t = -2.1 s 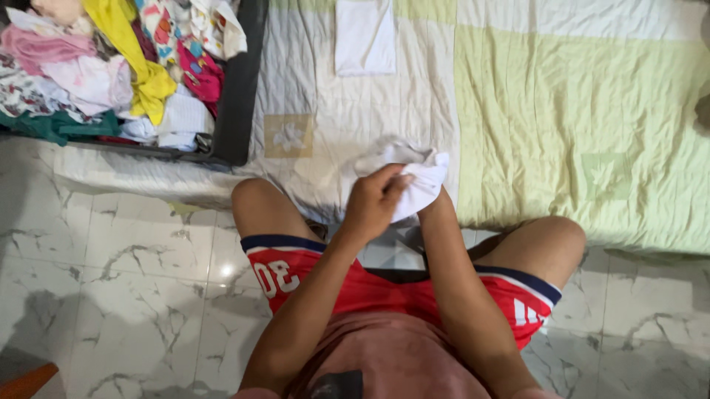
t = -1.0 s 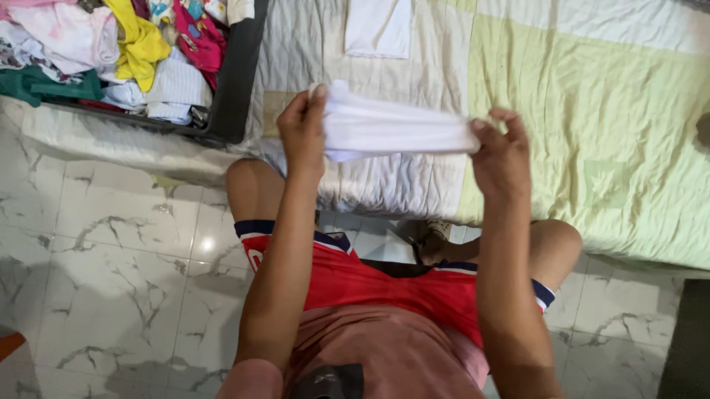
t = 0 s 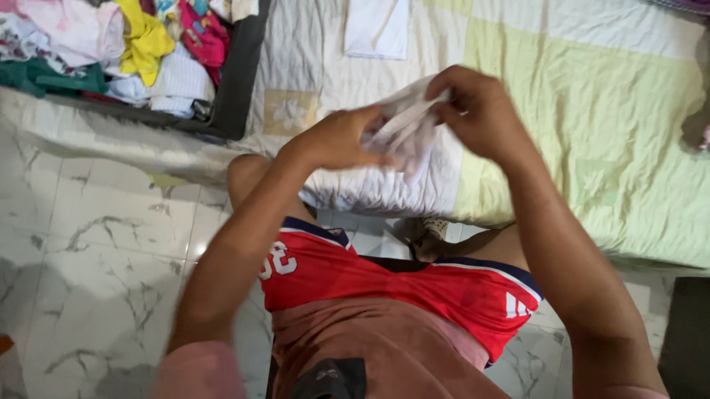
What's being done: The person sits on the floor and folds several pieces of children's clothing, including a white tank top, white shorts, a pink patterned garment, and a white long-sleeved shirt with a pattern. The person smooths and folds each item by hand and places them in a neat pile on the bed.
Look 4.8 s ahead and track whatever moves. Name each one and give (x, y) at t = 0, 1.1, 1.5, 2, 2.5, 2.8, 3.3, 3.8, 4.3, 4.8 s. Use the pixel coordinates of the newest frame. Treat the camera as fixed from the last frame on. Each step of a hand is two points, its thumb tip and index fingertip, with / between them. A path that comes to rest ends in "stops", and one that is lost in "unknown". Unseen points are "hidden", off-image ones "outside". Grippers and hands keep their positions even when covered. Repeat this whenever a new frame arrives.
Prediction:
white shorts: (407, 124) (395, 145) (402, 114) (377, 138) (377, 138) (377, 138) (380, 155) (375, 144) (423, 115) (432, 67)
left hand: (383, 148)/(389, 116) (314, 147)/(315, 130) (339, 116)/(322, 99) (331, 94)/(324, 76) (344, 150)/(344, 124) (368, 207)/(368, 163) (350, 110)/(345, 97) (363, 100)/(363, 108) (416, 117)/(413, 110) (395, 62)/(406, 45)
right hand: (439, 106)/(433, 95) (464, 114)/(456, 115) (469, 128)/(478, 120) (439, 102)/(439, 79) (411, 151)/(420, 125) (419, 168)/(426, 146) (433, 126)/(443, 118) (398, 116)/(400, 108) (439, 124)/(450, 75) (450, 78)/(462, 62)

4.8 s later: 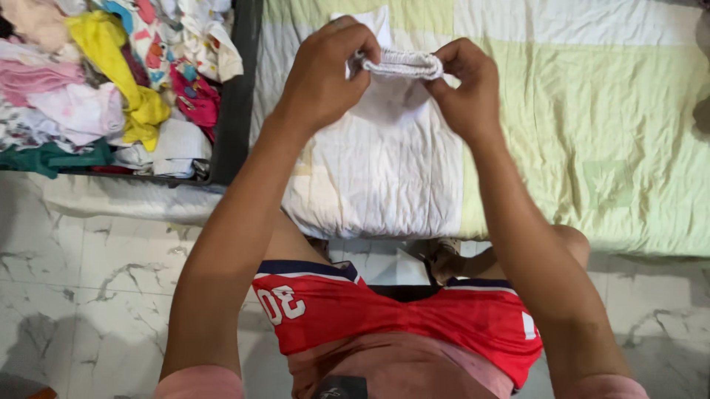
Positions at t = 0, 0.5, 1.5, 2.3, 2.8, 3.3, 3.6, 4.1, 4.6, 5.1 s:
white shorts: (399, 78) (369, 138) (373, 164) (368, 140) (367, 138) (364, 116) (369, 118) (379, 132) (446, 100) (399, 47)
folded white tank top: (372, 22) (372, 22) (372, 22) (372, 22) (372, 22) (372, 22) (372, 22) (372, 22) (372, 22) outside
left hand: (360, 78)/(367, 61) (369, 200)/(379, 191) (382, 156)/(377, 119) (356, 167)/(348, 166) (347, 139)/(342, 135) (380, 148)/(381, 129) (391, 157)/(383, 125) (356, 144)/(365, 135) (329, 70)/(320, 85) (296, 67)/(284, 63)
right hand: (422, 85)/(431, 68) (402, 197)/(405, 187) (389, 189)/(393, 199) (404, 159)/(404, 158) (387, 145)/(396, 137) (393, 143)/(402, 127) (391, 141)/(398, 134) (407, 145)/(397, 141) (465, 101)/(463, 94) (419, 51)/(420, 52)

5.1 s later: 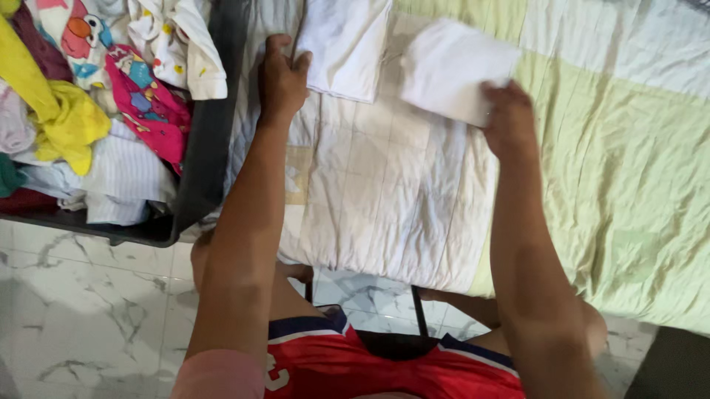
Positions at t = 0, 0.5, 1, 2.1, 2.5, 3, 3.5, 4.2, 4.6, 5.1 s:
folded white tank top: (344, 47) (333, 46) (345, 4) (325, 48) (326, 48) (331, 61) stops
pink patterned pants: (148, 102) (148, 102) (148, 102) (148, 102) (148, 102) (148, 102) (148, 102) (140, 118) (404, 248) (414, 208)
left hand: (307, 60)/(291, 47) (306, 63)/(298, 64) (330, 20)/(327, 3) (287, 29)/(274, 3) (279, 31)/outside (358, 85)/(362, 41) (391, 158)/(388, 108) (58, 154)/(73, 146) (407, 345)/(406, 313) (373, 304)/(408, 273)
right hand: (481, 83)/(480, 79) (480, 110)/(491, 103) (456, 156)/(457, 153) (453, 156)/(452, 153) (452, 155)/(452, 152) (463, 134)/(457, 133) (473, 136)/(475, 130) (435, 262)/(430, 258) (481, 275)/(419, 240) (460, 237)/(476, 218)

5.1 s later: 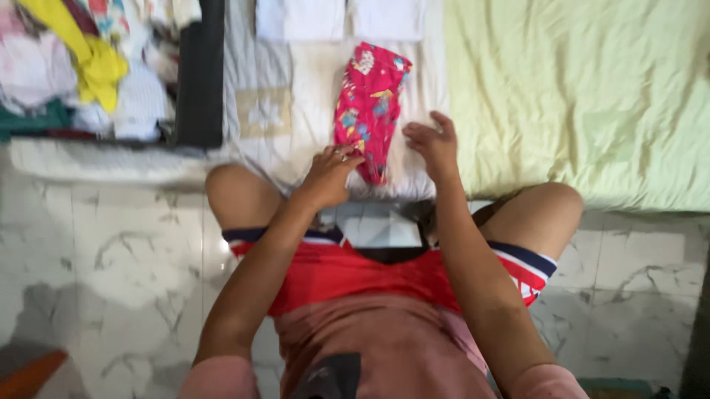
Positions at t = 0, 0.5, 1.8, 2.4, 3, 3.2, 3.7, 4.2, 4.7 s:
pink patterned pants: (372, 107) (363, 117) (379, 131) (424, 140) (395, 184) (403, 165) (360, 157) (369, 162) (376, 147)
left hand: (346, 189)/(368, 148) (363, 173)/(353, 163) (388, 183)/(389, 179) (424, 214)/(426, 203) (348, 112)/(351, 126) (354, 82)/(357, 93) (303, 158)/(301, 158) (357, 147)/(361, 145) (305, 139)/(313, 132)
right hand: (419, 127)/(432, 112) (374, 183)/(378, 167) (405, 150)/(401, 144) (399, 118)/(392, 113) (350, 170)/(345, 168) (373, 152)/(368, 151) (441, 167)/(440, 161) (419, 169)/(426, 164) (473, 150)/(472, 152)

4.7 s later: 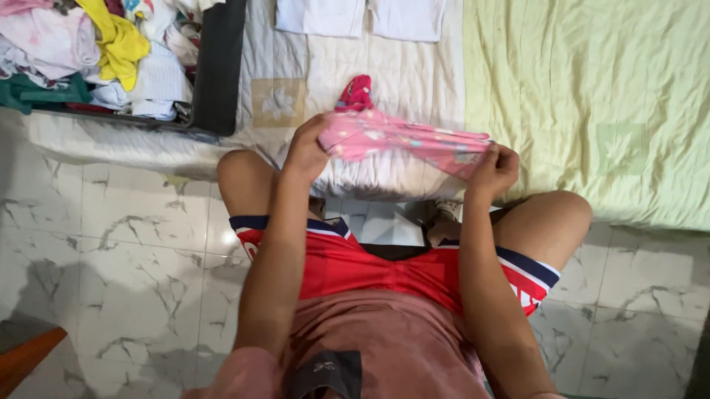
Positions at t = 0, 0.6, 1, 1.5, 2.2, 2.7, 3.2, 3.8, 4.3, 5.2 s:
pink patterned pants: (394, 135) (386, 141) (394, 145) (402, 132) (388, 132) (396, 127) (392, 123) (410, 99) (405, 32) (425, 104)
left hand: (324, 119)/(333, 113) (341, 143)/(350, 135) (365, 146)/(370, 139) (437, 175)/(433, 165) (310, 76)/(321, 73) (388, 77)/(403, 103) (335, 98)/(339, 106) (352, 53)/(328, 29) outside (423, 74)/(416, 57)
right hand: (492, 146)/(491, 148) (368, 165)/(371, 149) (382, 166)/(373, 156) (400, 131)/(389, 125) (458, 137)/(448, 132) (430, 123)/(421, 98) (443, 115)/(423, 101) (495, 61)/(512, 47) outside (448, 40)/(445, 62)

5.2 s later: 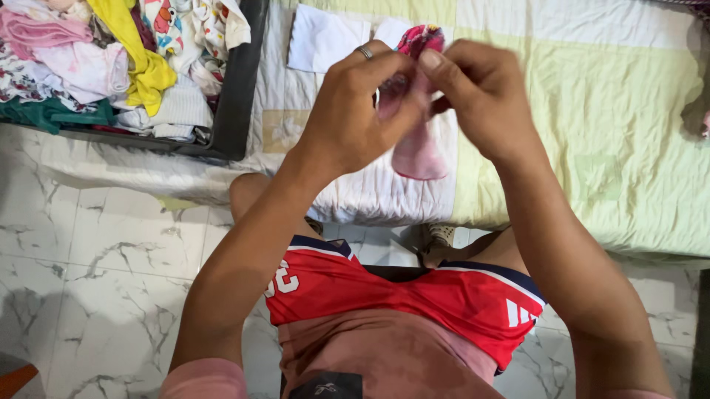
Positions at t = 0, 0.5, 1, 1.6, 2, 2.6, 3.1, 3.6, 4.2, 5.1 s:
pink patterned pants: (418, 116) (399, 110) (390, 36) (375, 125) (373, 130) (370, 128) (382, 136) (376, 158) (376, 139) (389, 141)
left hand: (417, 90)/(411, 78) (389, 88)/(384, 79) (366, 19)/(358, 15) (405, 187)/(410, 180) (414, 161)/(414, 134) (416, 157)/(420, 146) (393, 168)/(385, 128) (422, 191)/(426, 167) (423, 160)/(433, 145) (365, 135)/(369, 103)
right hand: (434, 67)/(432, 85) (429, 82)/(440, 54) (433, 33)/(447, 12) (434, 161)/(447, 157) (436, 169)/(442, 168) (444, 171)/(445, 173) (438, 173)/(446, 173) (447, 190)/(453, 191) (448, 175)/(446, 178) (447, 171)/(451, 176)

